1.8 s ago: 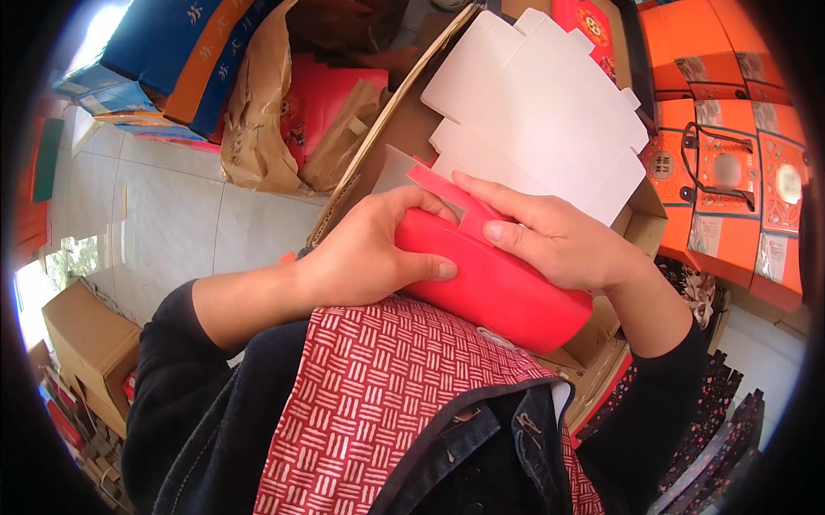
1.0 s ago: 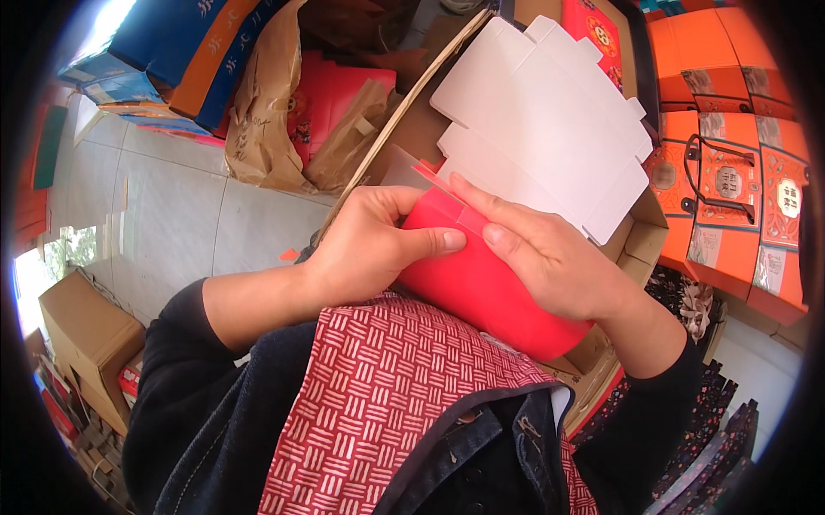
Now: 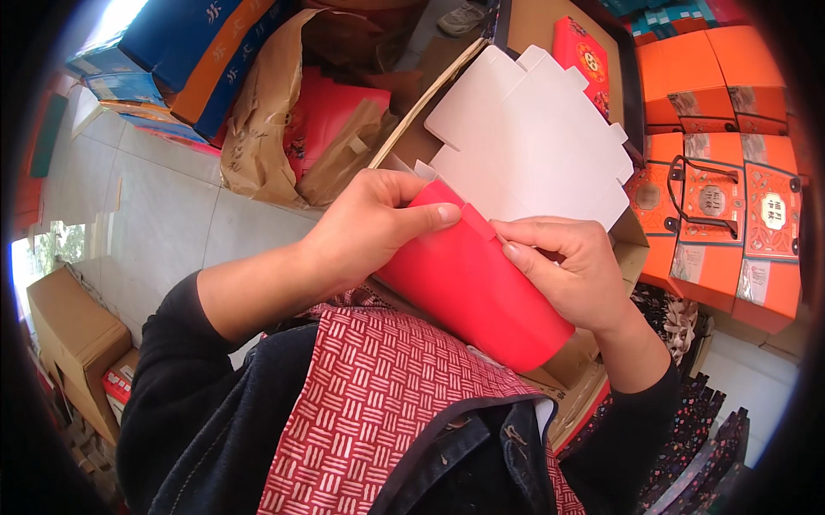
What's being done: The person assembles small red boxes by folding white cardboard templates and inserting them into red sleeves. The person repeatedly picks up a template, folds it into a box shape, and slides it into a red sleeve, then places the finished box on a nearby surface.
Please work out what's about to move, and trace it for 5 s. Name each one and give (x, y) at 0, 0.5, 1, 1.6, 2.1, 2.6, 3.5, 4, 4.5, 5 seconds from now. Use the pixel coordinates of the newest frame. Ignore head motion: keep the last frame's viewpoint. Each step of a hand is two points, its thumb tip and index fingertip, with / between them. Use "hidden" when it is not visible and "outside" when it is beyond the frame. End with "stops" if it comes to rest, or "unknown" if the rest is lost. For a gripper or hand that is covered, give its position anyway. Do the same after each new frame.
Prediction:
partly folded red cardboard box: (470, 277) (465, 277) (463, 279) (462, 278) (464, 279) (461, 281) (471, 291) (463, 285) (455, 284) (451, 287)
left hand: (455, 209)/(460, 214) (452, 212)/(454, 217) (447, 199)/(455, 211) (448, 204)/(454, 216) (448, 208)/(446, 215) (446, 216)/(446, 227) (423, 253)/(439, 191) (414, 262)/(420, 232) (419, 257)/(410, 220) (426, 233)/(420, 233)
right hand: (513, 249)/(497, 221) (510, 257)/(496, 226) (509, 259)/(484, 216) (509, 265)/(484, 229) (512, 259)/(484, 228) (502, 266)/(472, 234) (498, 248)/(478, 209) (484, 244)/(468, 218) (478, 248)/(466, 220) (474, 253)/(462, 225)

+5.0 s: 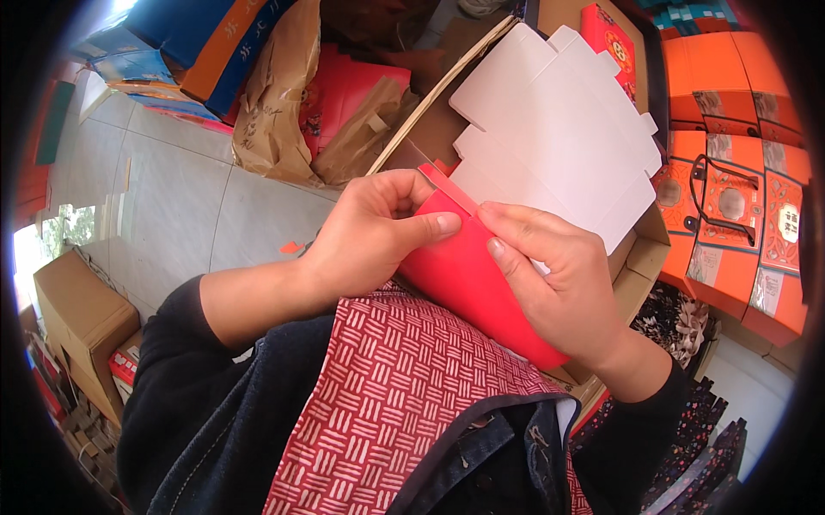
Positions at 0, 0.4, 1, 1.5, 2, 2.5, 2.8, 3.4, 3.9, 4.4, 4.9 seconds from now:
partly folded red cardboard box: (477, 277) (479, 278) (589, 249) (568, 181) (555, 169) (551, 163) (548, 161) (545, 156) (553, 168) (583, 217) (566, 235)
left hand: (452, 219)/(446, 218) (460, 213)/(455, 214) (640, 132)/(622, 113) (542, 269)/(542, 224) (531, 249)/(529, 194) (528, 247)/(525, 195) (529, 247)/(528, 199) (519, 252)/(520, 202) (525, 262)/(528, 212) (512, 323)/(534, 302) (566, 208)/(597, 118)
right hand: (504, 243)/(492, 212) (504, 265)/(493, 229) (620, 319)/(647, 268) (548, 276)/(598, 231) (569, 245)/(574, 209) (573, 242)/(567, 211) (570, 237)/(566, 207) (555, 263)/(572, 226) (553, 263)/(583, 223) (581, 247)/(592, 222) (596, 258)/(620, 223)

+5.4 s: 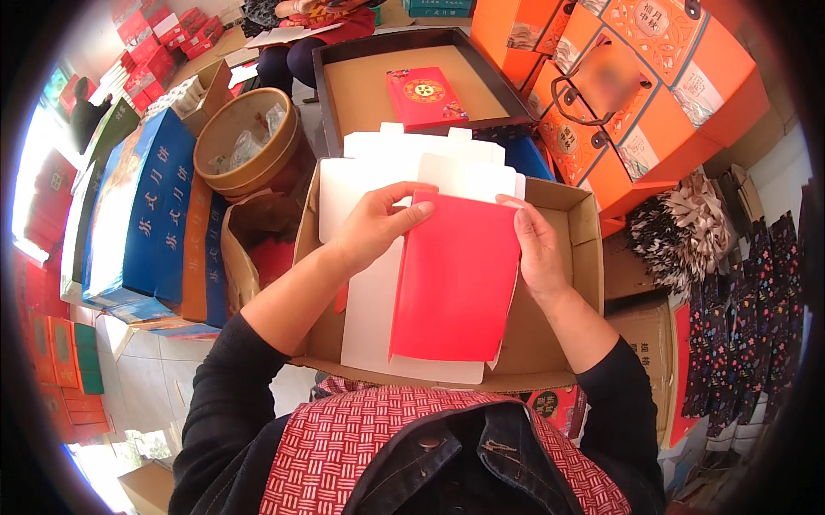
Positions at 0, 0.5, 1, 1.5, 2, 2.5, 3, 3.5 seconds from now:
left hand: (428, 203)/(433, 192) (425, 204)/(433, 192) (429, 213)/(409, 195) (433, 218)/(427, 176) (437, 217)/(439, 195) (427, 216)/(431, 201) (446, 227)/(446, 204) (448, 226)/(444, 211)
right hand: (511, 214)/(496, 201) (504, 211)/(510, 196) (480, 210)/(474, 202) (473, 197)/(463, 188) (468, 178)/(472, 181) (514, 201)/(516, 200) (499, 195)/(508, 203) (493, 200)/(504, 203)

